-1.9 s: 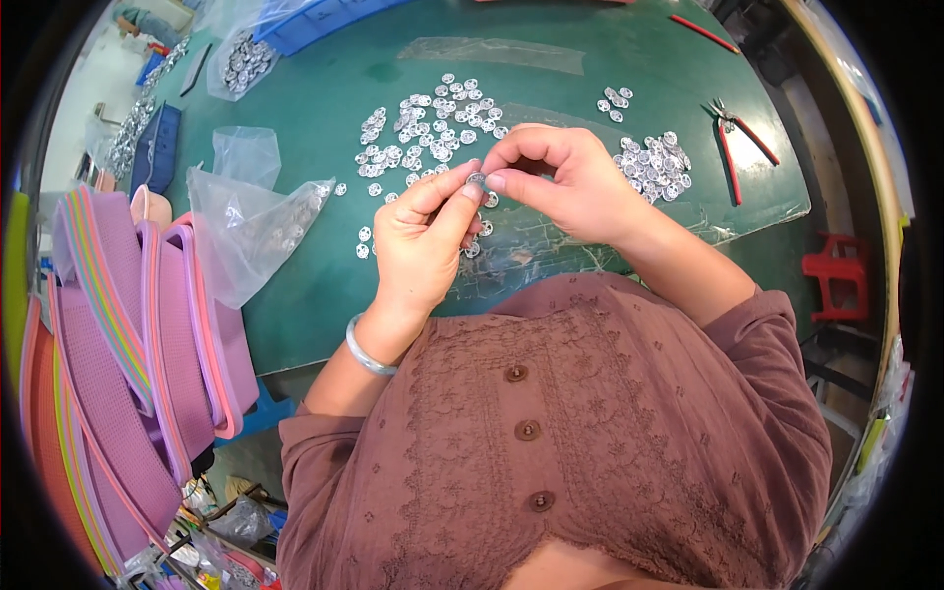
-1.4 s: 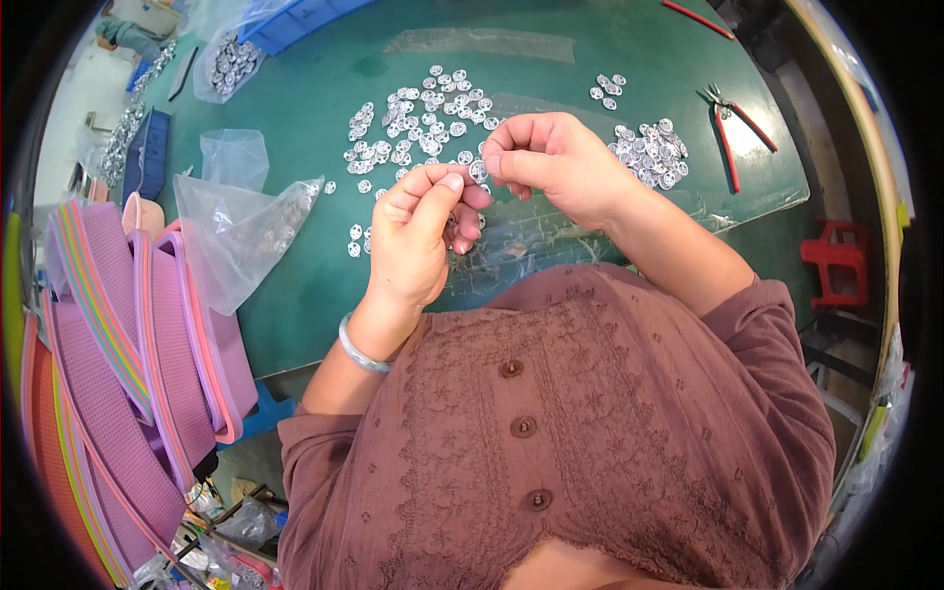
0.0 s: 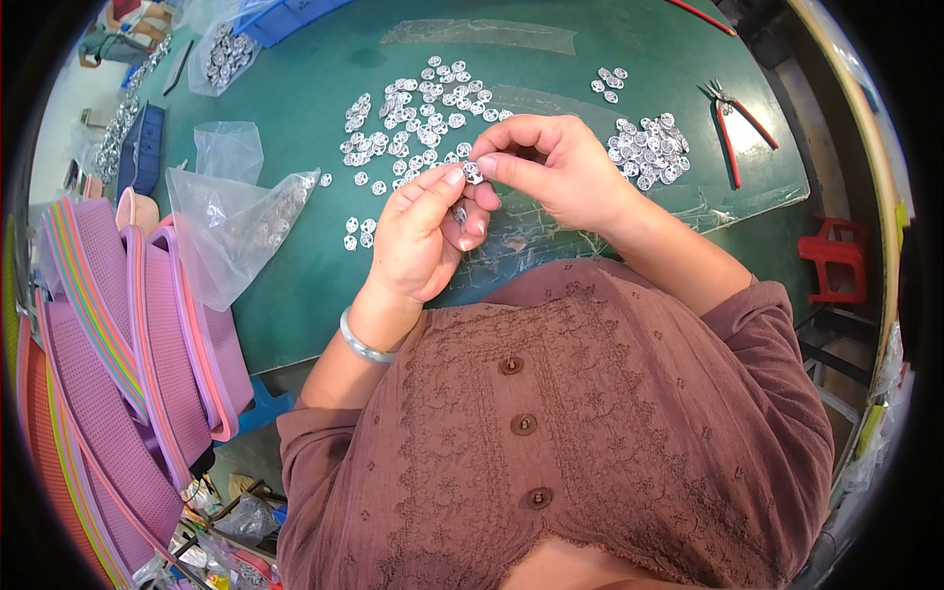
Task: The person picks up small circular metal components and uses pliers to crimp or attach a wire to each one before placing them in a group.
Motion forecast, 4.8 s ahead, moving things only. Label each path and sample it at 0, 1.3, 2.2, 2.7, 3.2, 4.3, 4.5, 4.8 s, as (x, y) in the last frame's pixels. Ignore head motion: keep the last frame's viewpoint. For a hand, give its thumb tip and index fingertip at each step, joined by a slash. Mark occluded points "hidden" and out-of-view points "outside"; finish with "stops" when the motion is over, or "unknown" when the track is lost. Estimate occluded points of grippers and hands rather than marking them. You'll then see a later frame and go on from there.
small perforated metal disc: (472, 173) (483, 176) (476, 169) (479, 170) (480, 171) (460, 181) (452, 190) (453, 186)
left hand: (453, 169)/(482, 174) (475, 179)/(476, 179) (470, 182)/(472, 178) (471, 187)/(476, 180) (471, 187)/(476, 181) (449, 180)/(455, 180) (449, 188)/(446, 186) (460, 189)/(446, 186)
right hand: (485, 161)/(477, 159) (494, 167)/(482, 161) (494, 166)/(475, 155) (496, 167)/(472, 156) (496, 167)/(472, 156) (507, 145)/(504, 134) (509, 144)/(512, 134) (496, 143)/(494, 139)

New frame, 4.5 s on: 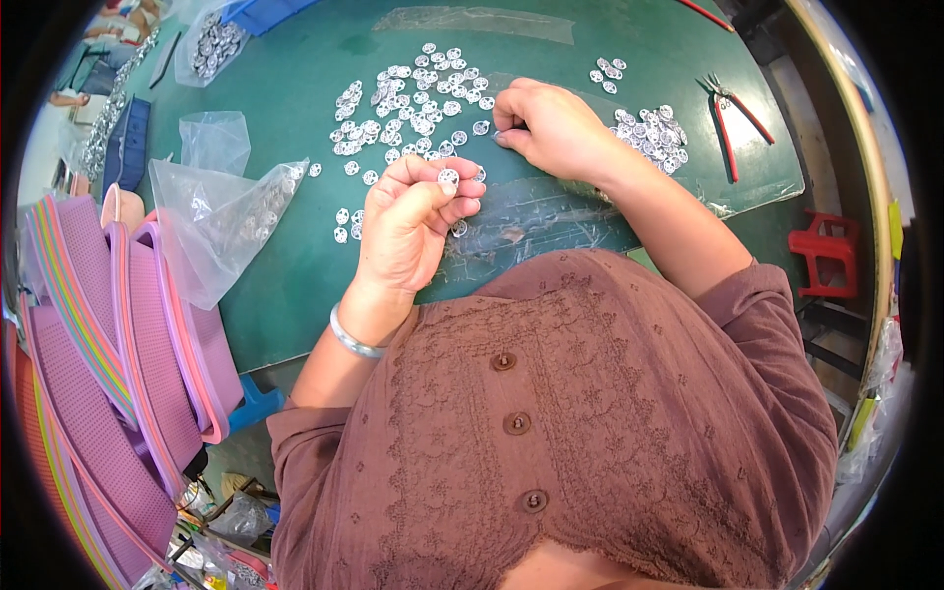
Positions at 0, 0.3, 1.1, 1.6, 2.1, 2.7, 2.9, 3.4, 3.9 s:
small perforated metal disc: (499, 136) (484, 130) (473, 150) (474, 155) (473, 157) (461, 172) (449, 185) hidden hidden
small perforated metal disc: (481, 128) (481, 128) (481, 128) (481, 128) (481, 128) (481, 128) (481, 128) (473, 128) (467, 146)
left hand: (445, 177)/(442, 175) (457, 178)/(442, 175) (463, 164)/(464, 154) (464, 166)/(464, 157) (461, 163)/(481, 167) (446, 171)/(458, 176) (436, 174)/(430, 195) (454, 166)/(457, 159) (457, 156)/(459, 156)
right hand: (505, 133)/(508, 123) (494, 131)/(491, 127) (485, 146)/(470, 133) (488, 148)/(468, 141) (483, 147)/(479, 153) (505, 112)/(497, 109) (500, 123)/(488, 113) (482, 126)/(487, 127) (477, 138)/(475, 141)

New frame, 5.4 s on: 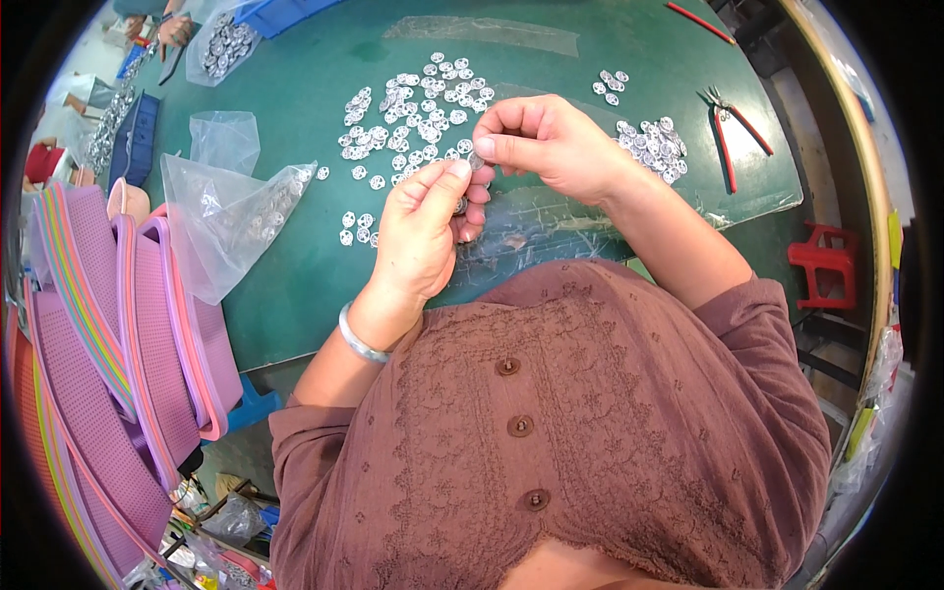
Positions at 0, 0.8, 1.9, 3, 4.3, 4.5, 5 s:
small perforated metal disc: hidden (507, 114) (562, 120) hidden hidden hidden hidden
small perforated metal disc: hidden (502, 110) (502, 110) (485, 133) (475, 160) stops
handful of metal discs: hidden (448, 197) (443, 207) (455, 209) hidden hidden (457, 219)
left hand: (460, 163)/(482, 172) (447, 164)/(459, 167) (448, 175)/(454, 172) (470, 163)/(476, 158) (469, 171)/(473, 169) unknown
right hand: (480, 145)/(478, 153) (510, 106)/(508, 97) (573, 119)/(580, 118) (494, 129)/(491, 131) (484, 143)/(465, 144) (484, 146)/(467, 146) (484, 151)/(472, 151)

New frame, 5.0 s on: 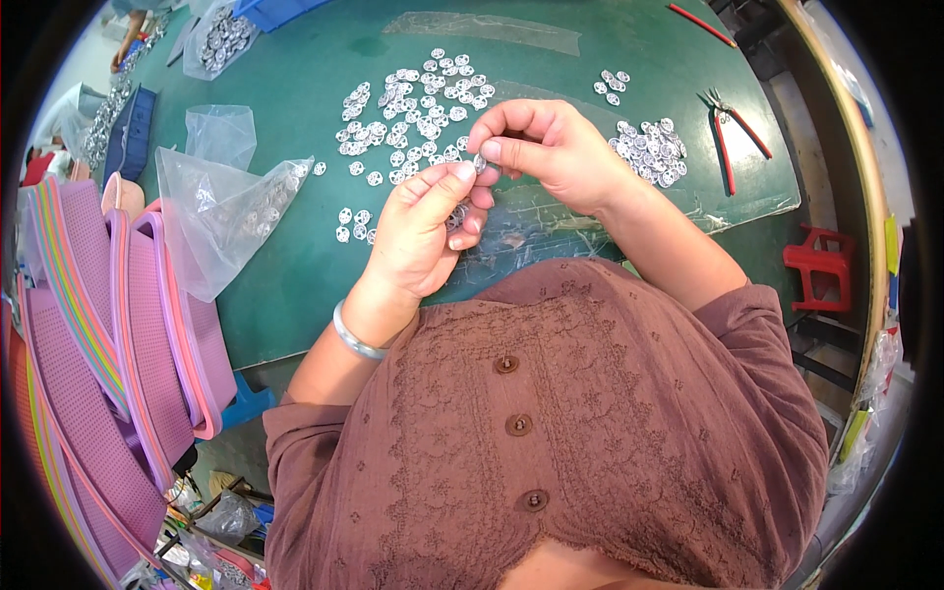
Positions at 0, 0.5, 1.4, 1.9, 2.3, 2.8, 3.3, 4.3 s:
small perforated metal disc: hidden hidden (468, 142) (477, 143) (615, 144) hidden hidden hidden
small perforated metal disc: hidden hidden hidden hidden hidden (437, 145) (444, 163) (443, 170)
handful of metal discs: (456, 217) (443, 217) (422, 218) (409, 218) (386, 211) (390, 225) hidden hidden
left hand: (467, 168)/(479, 173) (466, 171)/(463, 171) (429, 179)/(429, 173) (415, 179)/(424, 165) (385, 177)/(402, 164) (398, 185)/(411, 177) (433, 181)/(435, 173) (438, 182)/(441, 181)
right hand: (485, 148)/(472, 148) (493, 148)/(471, 140) (482, 139)/(478, 130) (487, 140)/(489, 130) (627, 142)/(626, 136) (462, 148)/(454, 143) (448, 150)/(447, 154) (446, 159)/(437, 155)

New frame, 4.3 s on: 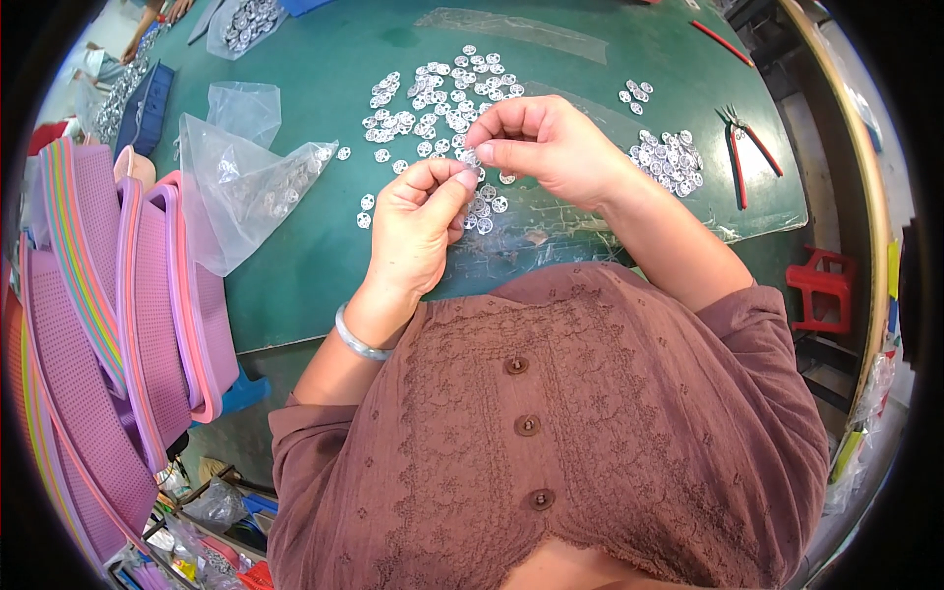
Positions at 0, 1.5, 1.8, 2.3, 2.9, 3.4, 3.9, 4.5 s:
small perforated metal disc: (474, 162) (427, 196) hidden hidden hidden hidden hidden hidden
small perforated metal disc: hidden (481, 153) (478, 148) (465, 164) (458, 164) (472, 168) (474, 164) (481, 168)
left hand: (467, 174)/(470, 174) (426, 178)/(422, 179) (453, 173)/(460, 167) (462, 167)/(460, 172) (450, 165)/(456, 174) (458, 175)/(466, 177) (470, 175)/(474, 174) (472, 178)/(477, 181)
right hand: (479, 151)/(469, 147) (493, 152)/(488, 142) (490, 152)/(494, 147) (491, 167)/(479, 162) (495, 173)/(472, 169) (486, 162)/(479, 166) (485, 155)/(483, 163) (491, 166)/(483, 157)

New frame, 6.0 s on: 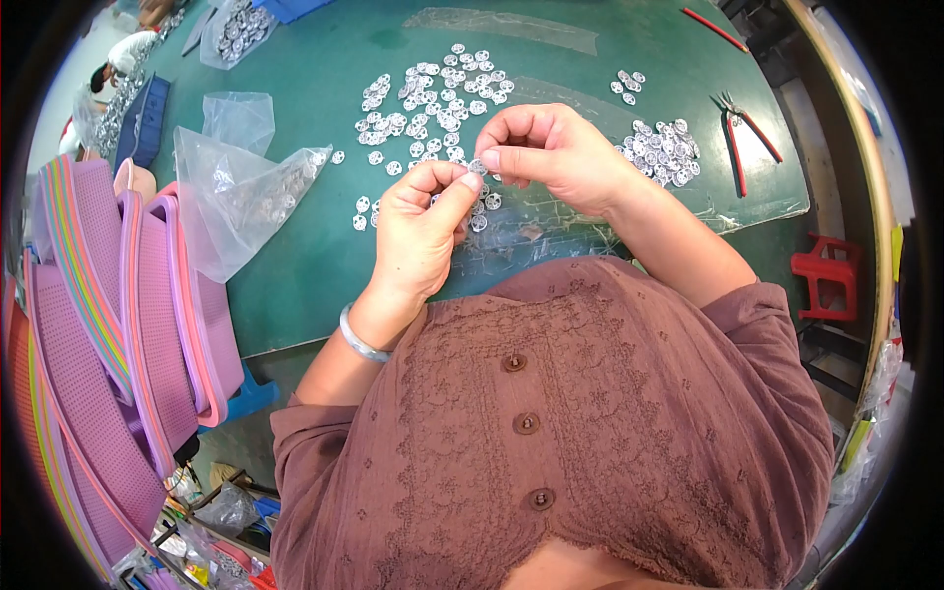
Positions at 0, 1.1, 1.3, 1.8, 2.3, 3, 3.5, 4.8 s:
red-handled pliers: (737, 130) (737, 130) (737, 130) (737, 130) (739, 138) (665, 185) (596, 210) (597, 193)
small perforated metal disc: (478, 168) (478, 167) (470, 159) (469, 152) (483, 148) (514, 170) (506, 190) (496, 189)
left hand: (473, 178)/(470, 180) (474, 176)/(474, 176) (465, 168)/(465, 164) (464, 162)/(461, 157) (479, 157)/(478, 159) (511, 177)/(507, 177) (502, 200)/(500, 194) (495, 197)/(497, 204)
right hand: (486, 157)/(483, 159) (490, 164)/(481, 162) (498, 149)/(485, 146) (542, 144)/(535, 137) (727, 143)/(748, 114) (663, 199)/(665, 157) (608, 223)/(612, 186) (604, 209)/(600, 174)

